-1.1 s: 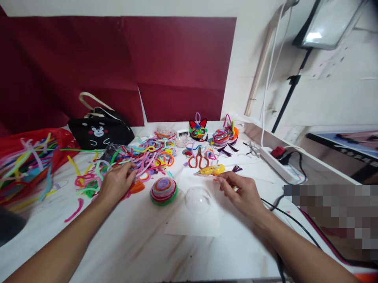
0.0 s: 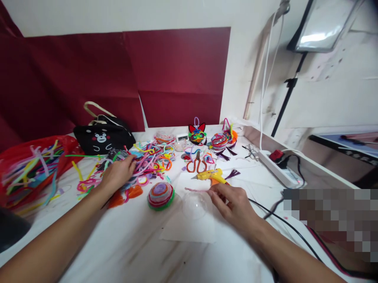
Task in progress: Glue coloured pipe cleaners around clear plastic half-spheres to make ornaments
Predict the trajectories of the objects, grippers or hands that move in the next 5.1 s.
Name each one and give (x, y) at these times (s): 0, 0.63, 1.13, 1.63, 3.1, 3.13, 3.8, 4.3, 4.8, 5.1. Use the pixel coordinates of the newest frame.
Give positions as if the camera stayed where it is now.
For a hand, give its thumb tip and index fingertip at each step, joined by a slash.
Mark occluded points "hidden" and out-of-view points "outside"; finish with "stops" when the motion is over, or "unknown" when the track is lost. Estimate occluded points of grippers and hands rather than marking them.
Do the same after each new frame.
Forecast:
short pink pipe cleaner: (198, 190) (198, 191) (198, 192) (198, 189) (198, 198) (198, 198) (197, 198) (197, 197) (199, 194) (197, 191)
left hand: (135, 162)/(135, 158) (140, 160)/(139, 161) (134, 146)/(133, 147) (166, 138)/(161, 136) (206, 134)/(205, 136) (206, 134)/(205, 136) (197, 131)/(196, 133) (191, 123)/(188, 124) (183, 128)/(182, 126) (160, 146)/(158, 143)
right hand: (211, 193)/(210, 197) (211, 193)/(210, 199) (211, 194)/(210, 199) (213, 194)/(212, 200) (210, 201)/(218, 213) (210, 201)/(218, 213) (209, 200)/(216, 212) (209, 201)/(216, 212) (213, 198)/(215, 208) (215, 194)/(211, 197)

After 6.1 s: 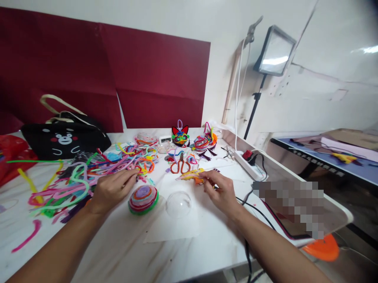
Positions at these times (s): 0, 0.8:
short pink pipe cleaner: (193, 177) (185, 188)
right hand: (207, 180)/(198, 178) (204, 189)/(194, 189)

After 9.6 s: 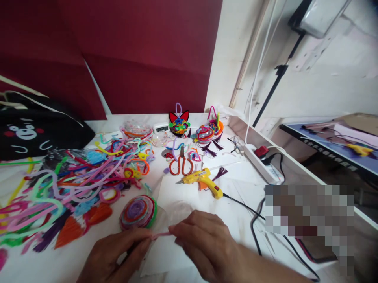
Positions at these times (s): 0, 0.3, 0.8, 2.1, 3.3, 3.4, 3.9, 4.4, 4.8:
short pink pipe cleaner: (161, 234) (172, 213) (174, 178) hidden hidden hidden hidden hidden hidden
left hand: (147, 242)/(152, 241) (152, 221)/(158, 217) (155, 177)/(156, 180) (107, 181)/(108, 178) (106, 180)/(110, 173) (106, 180)/(111, 173) (107, 180)/(111, 174) stops
right hand: (179, 244)/(170, 234) (198, 213)/(186, 215) (191, 179)/(187, 183) (156, 157)/(156, 157) (151, 145)/(149, 142) (155, 146)/(153, 139) (151, 149)/(152, 141) (149, 141)/(149, 141) (147, 127)/(149, 132)

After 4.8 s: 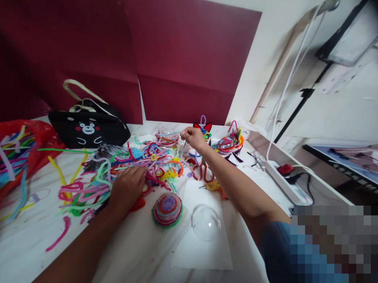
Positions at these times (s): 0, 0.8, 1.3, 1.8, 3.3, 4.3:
long light blue pipe cleaner: (183, 145) (215, 118) (212, 124) (212, 139) (219, 163) (213, 174)
yellow, orange and purple pipe cleaner tangle: (172, 169) (195, 155) (197, 183) stops
left hand: (146, 173)/(148, 170) (147, 174)/(150, 169) (169, 161)/(168, 149) (194, 150)/(197, 149) (178, 157)/(173, 170) (169, 157)/(166, 160)
right hand: (181, 133)/(182, 137) (227, 110)/(228, 113) (209, 128)/(211, 131) (224, 126)/(227, 129) (282, 165)/(276, 173) (277, 195)/(282, 201)

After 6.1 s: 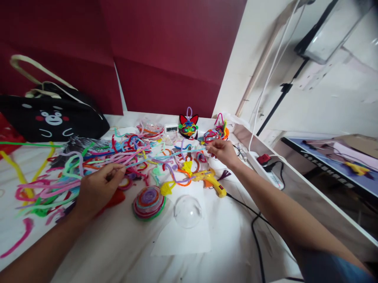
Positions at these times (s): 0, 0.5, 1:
long light blue pipe cleaner: (168, 158) (150, 158) hidden
yellow, orange and purple pipe cleaner tangle: (179, 175) (175, 175) (162, 167)
right hand: (205, 146)/(207, 150) (182, 179)/(178, 163) (162, 162)/(161, 152)

